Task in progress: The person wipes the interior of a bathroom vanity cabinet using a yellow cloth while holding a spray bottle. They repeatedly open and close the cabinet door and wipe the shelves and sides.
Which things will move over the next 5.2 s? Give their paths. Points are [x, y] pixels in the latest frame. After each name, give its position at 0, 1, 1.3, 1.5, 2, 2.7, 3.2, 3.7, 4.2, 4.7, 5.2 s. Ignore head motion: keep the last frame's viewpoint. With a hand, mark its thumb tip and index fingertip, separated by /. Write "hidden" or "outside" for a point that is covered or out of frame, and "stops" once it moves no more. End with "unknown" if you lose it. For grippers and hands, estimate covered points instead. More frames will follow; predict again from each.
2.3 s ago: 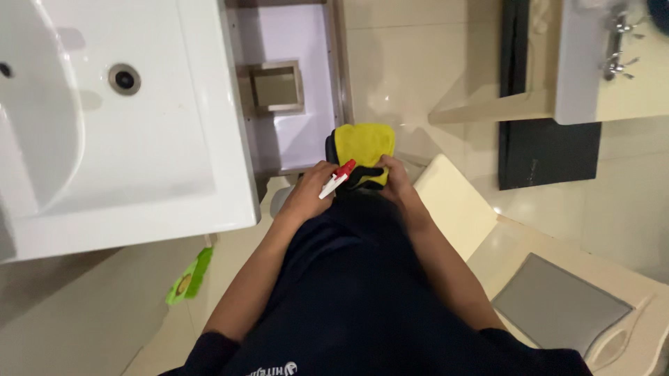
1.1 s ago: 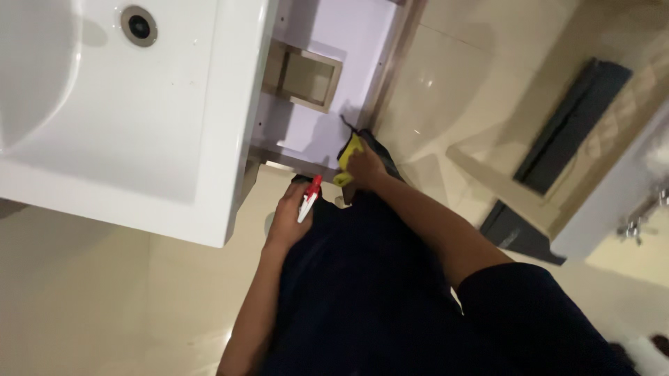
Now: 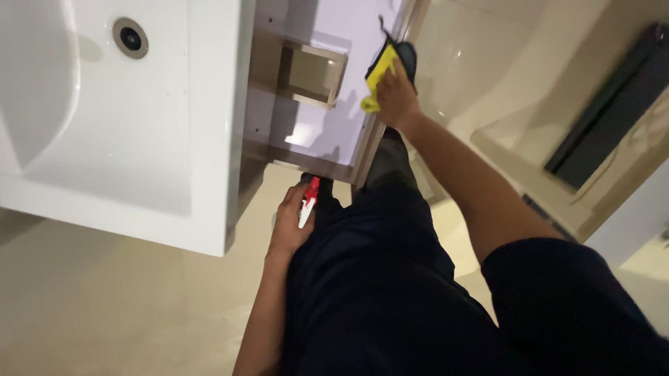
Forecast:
yellow cloth with black trim: [384, 73] [354, 209] [380, 227] [394, 223] [411, 214] [364, 180] [368, 167] [381, 132] [344, 192] [385, 155] [393, 73]
white spray bottle with red nozzle: [307, 207] [288, 242] [322, 250] [341, 256] [372, 238] [340, 201] [346, 181] [355, 178] [357, 180] [361, 180] [364, 182]
left hand: [309, 211]/[310, 183] [288, 244]/[299, 226] [319, 252]/[334, 239] [340, 259]/[353, 249] [366, 242]/[371, 234] [335, 203]/[358, 188] [352, 180]/[367, 158] [358, 182]/[371, 162] [362, 180]/[375, 153] [366, 180]/[375, 161] [369, 182]/[375, 154]
right hand: [381, 108]/[383, 90] [357, 217]/[363, 222] [400, 228]/[381, 214] [396, 231]/[394, 214] [409, 234]/[406, 215] [362, 181]/[358, 177] [368, 166]/[357, 164] [377, 130]/[358, 147] [351, 177]/[337, 183] [382, 162]/[369, 156] [401, 53]/[390, 57]

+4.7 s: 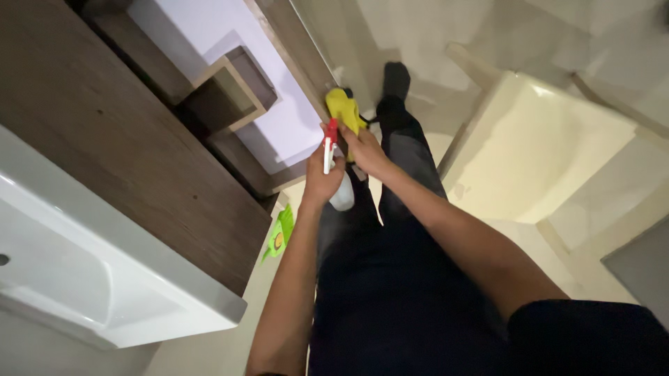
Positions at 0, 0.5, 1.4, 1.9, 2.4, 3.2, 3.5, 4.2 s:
yellow cloth with black trim: [345, 113] [289, 19] [351, 121] [386, 142] [330, 201] [306, 266] [303, 261] [340, 185]
white spray bottle with red nozzle: [333, 163] [337, 163] [336, 164] [332, 179] [306, 289] [291, 328] [294, 319] [355, 261]
left hand: [339, 159]/[335, 131] [343, 158]/[328, 123] [342, 157]/[342, 144] [338, 179]/[328, 148] [312, 288]/[301, 270] [296, 332]/[289, 319] [297, 323]/[290, 307] [358, 267]/[346, 247]
right hand: [342, 125]/[334, 126] outside/[276, 6] [348, 130]/[339, 138] [393, 138]/[379, 141] [343, 201]/[328, 189] [320, 276]/[307, 253] [308, 276]/[302, 248] [348, 200]/[333, 179]

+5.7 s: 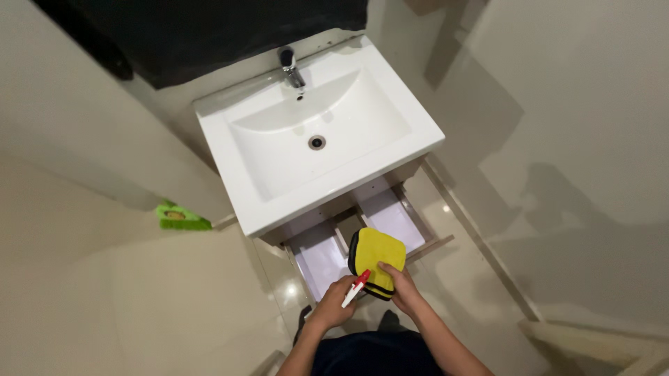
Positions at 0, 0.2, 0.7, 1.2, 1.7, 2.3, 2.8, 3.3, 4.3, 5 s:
yellow cloth with black trim: [377, 260] [390, 262] [396, 266] [366, 265] [343, 275] [347, 279] [395, 263] [401, 260] [415, 242] [441, 234]
white spray bottle with red nozzle: [353, 291] [373, 296] [384, 301] [349, 295] [320, 301] [310, 315] [297, 326] [333, 307] [383, 311] [417, 331]
left hand: [352, 301]/[362, 280] [372, 303]/[379, 283] [383, 312]/[389, 287] [345, 305]/[357, 286] [316, 312]/[326, 296] [309, 322]/[318, 306] [293, 335]/[304, 315] [331, 313]/[340, 294] [388, 320]/[379, 297] [423, 336]/[410, 318]
right hand: [382, 263]/[376, 258] [394, 263]/[385, 260] [403, 268]/[393, 265] [371, 268]/[364, 266] [348, 277]/[342, 275] [342, 292]/[336, 278] [386, 278]/[388, 267] [396, 279]/[395, 268] [407, 252]/[419, 253] [446, 238]/[449, 236]

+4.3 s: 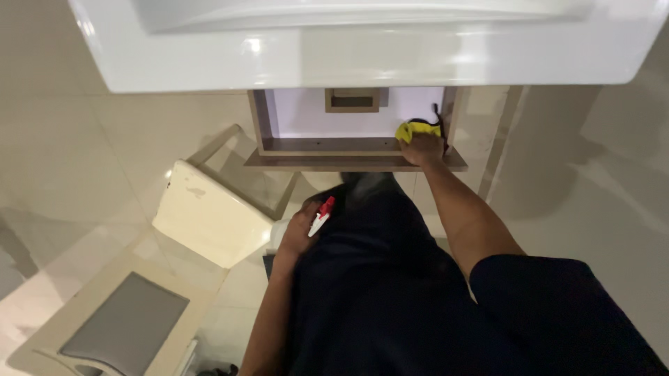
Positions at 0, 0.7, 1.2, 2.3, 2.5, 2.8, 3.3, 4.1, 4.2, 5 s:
yellow cloth with black trim: [420, 132] [454, 149] [459, 199] [466, 112] [471, 90] [466, 128] [412, 146] [357, 142] [339, 143] [301, 90]
white spray bottle with red nozzle: [318, 220] [342, 249] [410, 283] [461, 188] [461, 187] [451, 196] [404, 235] [327, 279] [316, 286] [263, 263]
left hand: [318, 230]/[323, 203] [345, 255]/[343, 235] [414, 287]/[410, 269] [464, 193]/[457, 177] [464, 190]/[456, 172] [458, 199]/[446, 180] [410, 231]/[392, 221] [332, 278]/[317, 268] [322, 282]/[306, 275] [266, 257]/[256, 245]
right hand: [400, 141]/[414, 145] [454, 160]/[462, 155] [474, 193]/[455, 186] [455, 100]/[448, 106] [458, 84]/[449, 92] [463, 131]/[468, 128] [410, 160]/[418, 152] [348, 159]/[365, 140] [330, 162]/[344, 141] [299, 87]/[302, 83]

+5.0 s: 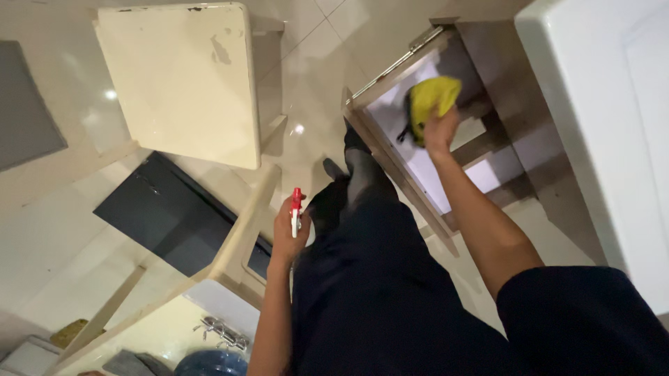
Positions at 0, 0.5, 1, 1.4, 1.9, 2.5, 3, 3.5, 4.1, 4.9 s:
yellow cloth with black trim: [431, 103] [405, 97] [400, 137] [441, 198] [434, 191] [436, 175] [397, 116] [413, 144] [448, 227] [498, 273]
white spray bottle with red nozzle: [296, 216] [299, 216] [311, 216] [331, 239] [356, 307] [377, 305] [376, 289] [384, 292] [401, 319] [491, 314]
left hand: [304, 214]/[303, 195] [307, 213]/[306, 197] [319, 216]/[321, 199] [337, 238]/[339, 218] [364, 304]/[363, 291] [382, 301]/[381, 288] [381, 288]/[376, 270] [389, 291]/[379, 274] [404, 316]/[395, 305] [492, 320]/[491, 309]
right hand: [435, 102]/[436, 100] [394, 114]/[398, 92] [394, 148]/[389, 141] [430, 205]/[430, 201] [431, 199]/[435, 199] [433, 192]/[435, 177] [400, 136]/[406, 109] [414, 162]/[416, 156] [448, 227]/[446, 222] [505, 277]/[491, 265]

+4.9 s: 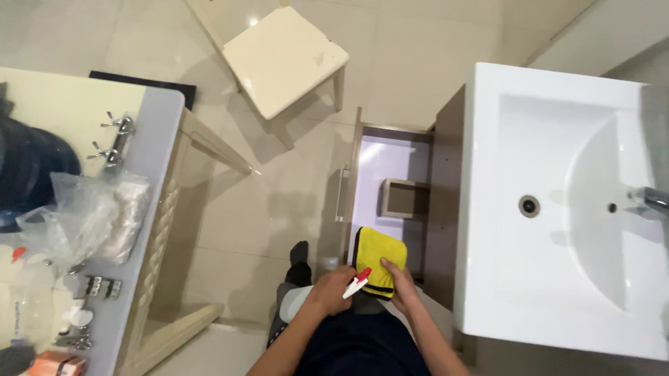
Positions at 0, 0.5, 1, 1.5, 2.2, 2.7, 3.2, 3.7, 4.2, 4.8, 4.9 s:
yellow cloth with black trim: [378, 262] [379, 264] [350, 238] [341, 246] [348, 204] [356, 138] [351, 148] [346, 199] [343, 256] [356, 250] [363, 245]
white spray bottle with red nozzle: [352, 286] [347, 292] [295, 282] [275, 266] [273, 212] [285, 153] [298, 135] [298, 146] [261, 199] [286, 223] [299, 225]
left hand: [348, 295]/[356, 279] [341, 304]/[355, 281] [293, 288]/[307, 270] [273, 271]/[288, 256] [270, 217]/[286, 203] [285, 156]/[295, 145] [296, 139]/[309, 127] [296, 151]/[313, 141] [259, 203]/[276, 192] [283, 229]/[303, 217] [294, 232]/[315, 220]
right hand: [384, 260]/[376, 257] [382, 261]/[378, 259] [338, 230]/[346, 232] [336, 244]/[351, 232] [346, 201]/[356, 198] [356, 135]/[362, 136] [351, 144]/[354, 149] [349, 195]/[351, 201] [343, 252]/[350, 252] [366, 256]/[360, 249] [377, 252]/[368, 240]

